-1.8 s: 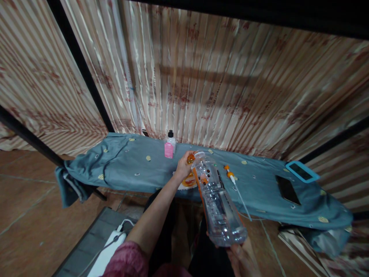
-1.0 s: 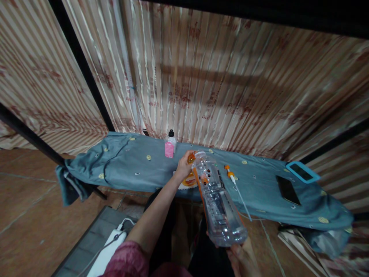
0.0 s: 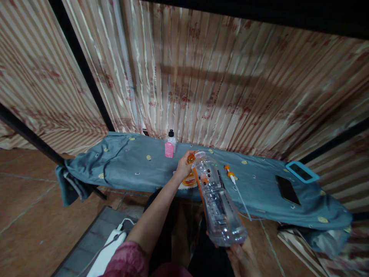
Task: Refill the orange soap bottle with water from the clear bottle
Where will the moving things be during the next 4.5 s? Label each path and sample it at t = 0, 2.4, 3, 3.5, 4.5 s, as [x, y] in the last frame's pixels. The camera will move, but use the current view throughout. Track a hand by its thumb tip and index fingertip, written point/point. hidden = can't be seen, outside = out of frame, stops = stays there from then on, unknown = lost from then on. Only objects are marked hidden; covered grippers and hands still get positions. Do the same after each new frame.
right hand: [235, 244]/[229, 210] [236, 239]/[228, 213] [236, 238]/[227, 218] stops

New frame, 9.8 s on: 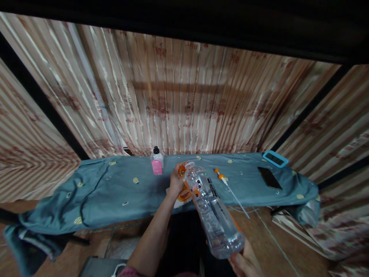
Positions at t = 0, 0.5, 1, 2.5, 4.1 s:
right hand: [236, 253]/[228, 233] [238, 254]/[230, 231] [238, 251]/[230, 229] [238, 249]/[230, 226] [234, 249]/[226, 219]

